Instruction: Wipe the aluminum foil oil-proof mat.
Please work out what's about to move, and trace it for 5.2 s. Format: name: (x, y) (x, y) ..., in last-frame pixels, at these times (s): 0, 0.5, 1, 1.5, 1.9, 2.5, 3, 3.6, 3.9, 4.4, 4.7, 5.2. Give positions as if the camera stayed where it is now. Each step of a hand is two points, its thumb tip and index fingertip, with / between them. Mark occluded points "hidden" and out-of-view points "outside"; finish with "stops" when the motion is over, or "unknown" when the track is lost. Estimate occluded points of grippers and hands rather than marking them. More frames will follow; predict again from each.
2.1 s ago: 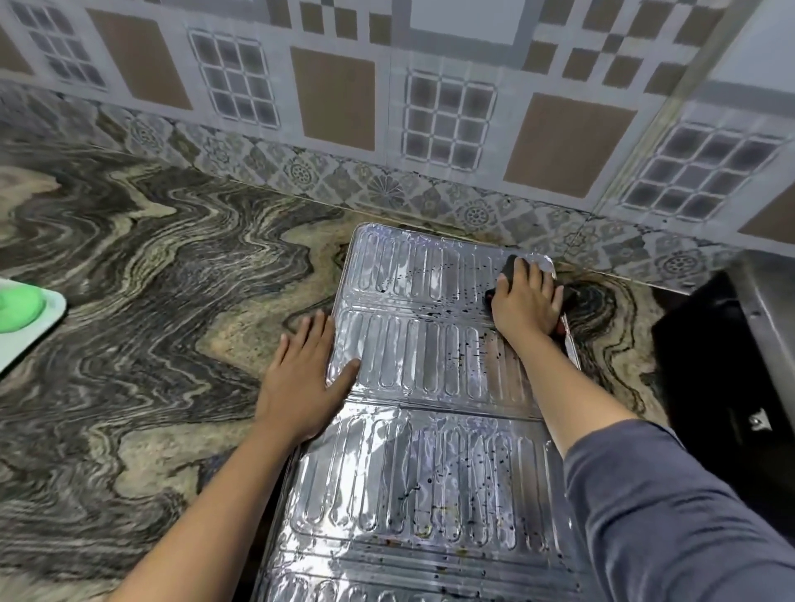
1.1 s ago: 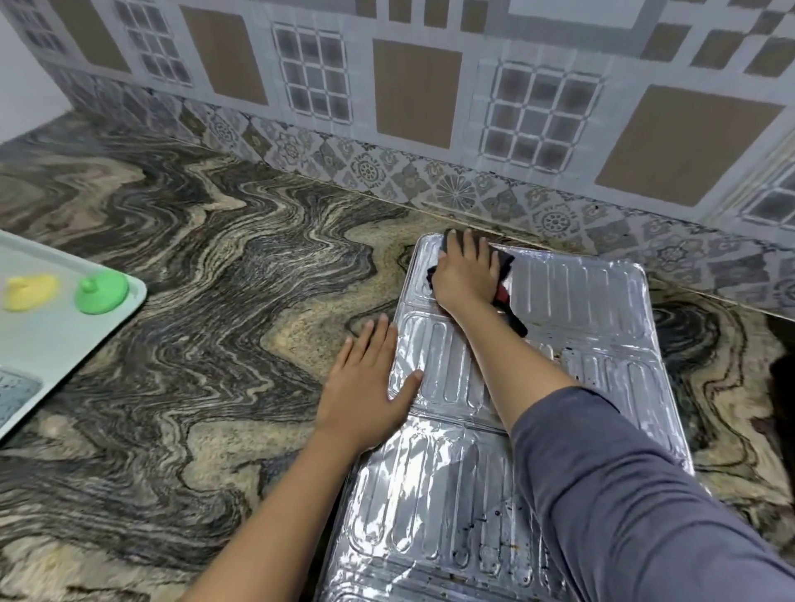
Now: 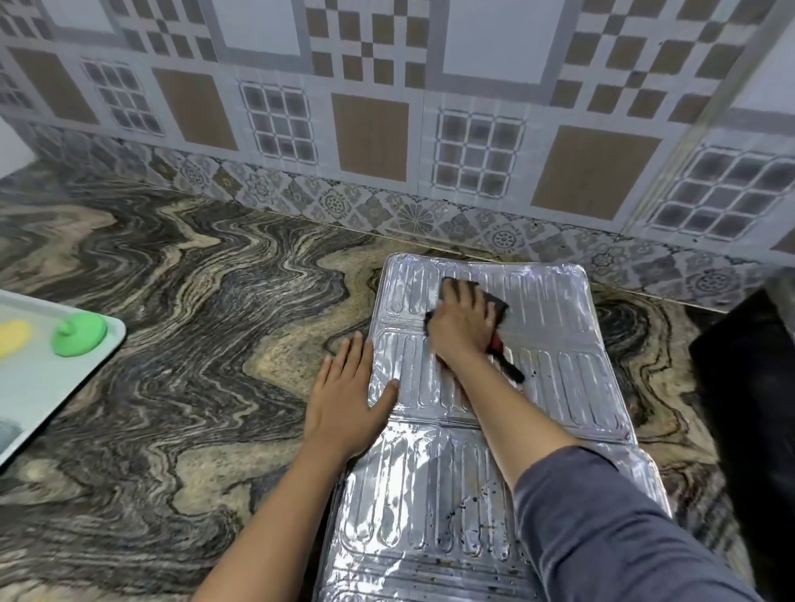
black cleaning cloth: (475, 313) (502, 331) (536, 362) (520, 362) (507, 359) (410, 366) (531, 377) (571, 376) (570, 375) (567, 374) (523, 370) (446, 365)
left hand: (393, 378)/(367, 332) (395, 379)/(365, 332) (397, 379)/(366, 333) (391, 389)/(370, 345) (375, 435)/(349, 374) (376, 429)/(350, 374) (384, 439)/(351, 376) (379, 435)/(350, 377) (378, 425)/(350, 374) (395, 458)/(363, 390) (394, 456)/(364, 391) (392, 452)/(363, 390)
right hand: (438, 302)/(445, 276) (489, 332)/(474, 310) (493, 354)/(513, 322) (483, 351)/(492, 320) (466, 348)/(487, 321) (396, 381)/(374, 351) (511, 387)/(500, 349) (562, 379)/(577, 345) (563, 376)/(576, 343) (552, 374)/(582, 346) (499, 371)/(533, 344) (427, 365)/(453, 334)

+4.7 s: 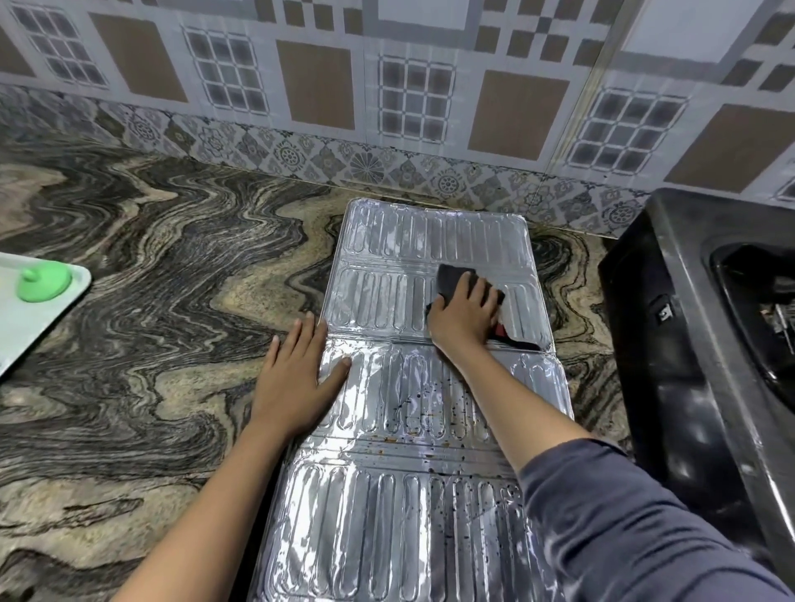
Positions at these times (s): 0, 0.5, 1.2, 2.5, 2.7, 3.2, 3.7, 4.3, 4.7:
black cleaning cloth: (462, 293) (395, 292) (339, 290) (541, 282) (549, 267) (537, 336) (517, 392) (516, 383) (468, 389)
left hand: (348, 359)/(323, 315) (347, 357)/(322, 314) (344, 355)/(318, 312) (346, 357)/(318, 313) (345, 357)/(317, 313) (347, 361)/(316, 325) (331, 486)/(289, 429) (335, 499)/(290, 432) (335, 499)/(288, 431)
right hand: (441, 295)/(471, 271) (378, 292)/(401, 266) (331, 301)/(332, 267) (541, 284)/(553, 264) (552, 268)/(565, 243) (546, 345)/(554, 308) (496, 395)/(510, 352) (482, 376)/(493, 349) (452, 384)/(459, 349)

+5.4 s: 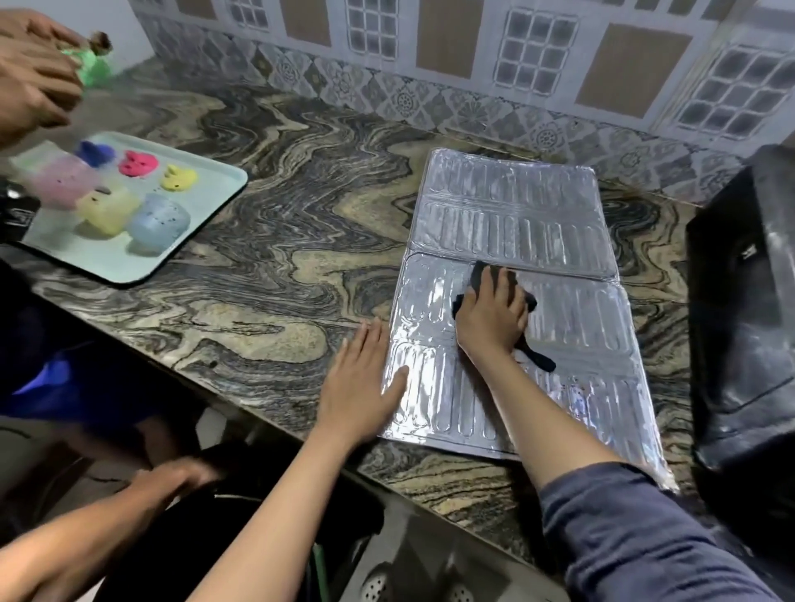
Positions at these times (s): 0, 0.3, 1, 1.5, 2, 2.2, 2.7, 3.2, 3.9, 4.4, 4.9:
black cleaning cloth: (494, 295) (440, 285) (572, 345) (569, 363) (442, 334) (425, 349) (591, 403) (528, 398) (423, 405) (532, 429) (597, 436)
left hand: (406, 363)/(383, 318) (404, 362)/(383, 315) (405, 364)/(388, 319) (403, 381)/(391, 328) (394, 387)/(384, 339) (394, 388)/(385, 340) (395, 389)/(385, 342) (387, 399)/(384, 347) (373, 398)/(380, 354) stops
right hand: (474, 290)/(490, 269) (421, 284)/(429, 258) (561, 345)/(573, 320) (551, 363)/(572, 339) (427, 339)/(434, 307) (421, 362)/(409, 329) (571, 407)/(590, 378) (504, 398)/(527, 368) (426, 435)/(414, 394) (531, 459)/(523, 408) (588, 450)/(595, 414)

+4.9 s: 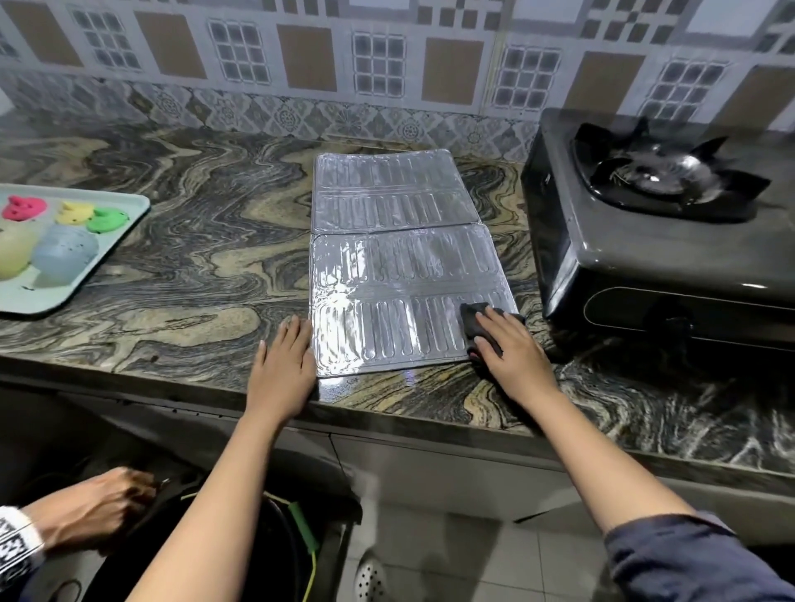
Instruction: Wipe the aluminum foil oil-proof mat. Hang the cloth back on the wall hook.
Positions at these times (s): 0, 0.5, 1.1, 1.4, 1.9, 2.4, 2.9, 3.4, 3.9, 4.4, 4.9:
black cleaning cloth: (482, 326) (483, 319) (420, 238) (415, 209) (428, 192) (480, 159) (572, 100) outside outside outside outside
left hand: (307, 347)/(306, 316) (314, 347)/(309, 319) (382, 209)/(384, 190) (392, 168)/(395, 155) (435, 131)/(441, 108) (476, 81)/(480, 68) (537, 67)/(540, 59) outside outside outside outside
right hand: (477, 336)/(478, 313) (493, 316)/(488, 300) (436, 230)/(416, 198) (427, 202)/(407, 166) (443, 172)/(447, 127) (491, 107)/(492, 91) (595, 28)/(593, 21) outside outside outside outside

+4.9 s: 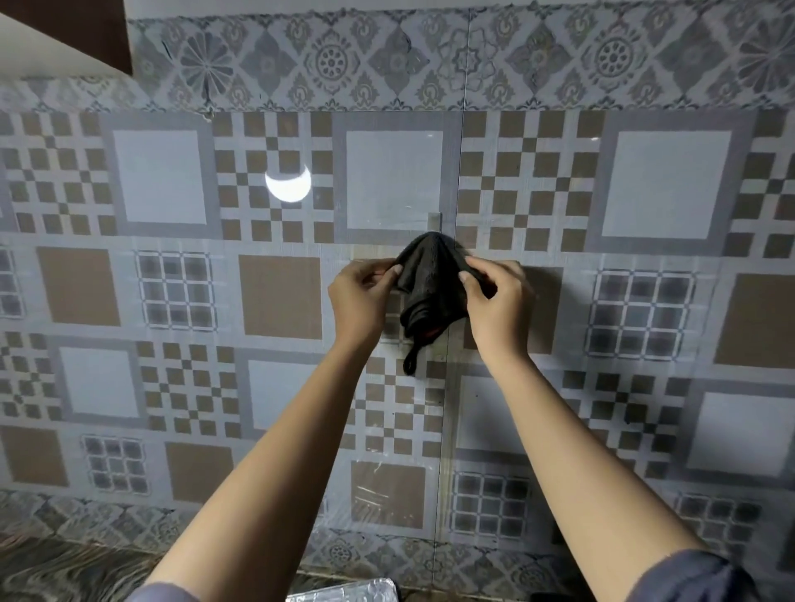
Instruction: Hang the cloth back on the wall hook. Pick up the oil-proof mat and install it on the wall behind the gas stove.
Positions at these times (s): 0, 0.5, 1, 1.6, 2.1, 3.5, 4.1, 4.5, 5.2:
aluminum foil oil-proof mat: (348, 592) (348, 592) (348, 592) (348, 592) outside outside outside outside outside
left hand: (397, 266)/(395, 261) (387, 265)/(386, 263) (364, 254)/(360, 244) outside outside outside outside outside outside
right hand: (466, 273)/(468, 258) (462, 276)/(465, 261) (461, 259)/(457, 237) outside outside outside outside outside (55, 579)/(41, 563)

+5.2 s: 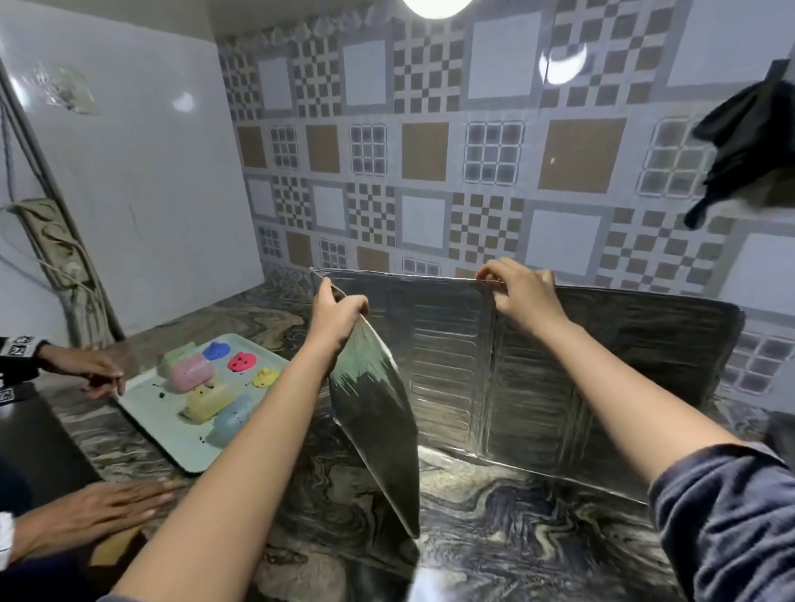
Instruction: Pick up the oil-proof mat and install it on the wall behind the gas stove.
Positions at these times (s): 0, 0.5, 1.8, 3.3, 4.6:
aluminum foil oil-proof mat: (482, 372) (557, 331) outside outside outside
left hand: (365, 305)/(332, 276) (421, 317)/(423, 281) (785, 349)/(739, 287) outside outside
right hand: (489, 281)/(479, 274) (585, 263)/(564, 257) outside outside outside

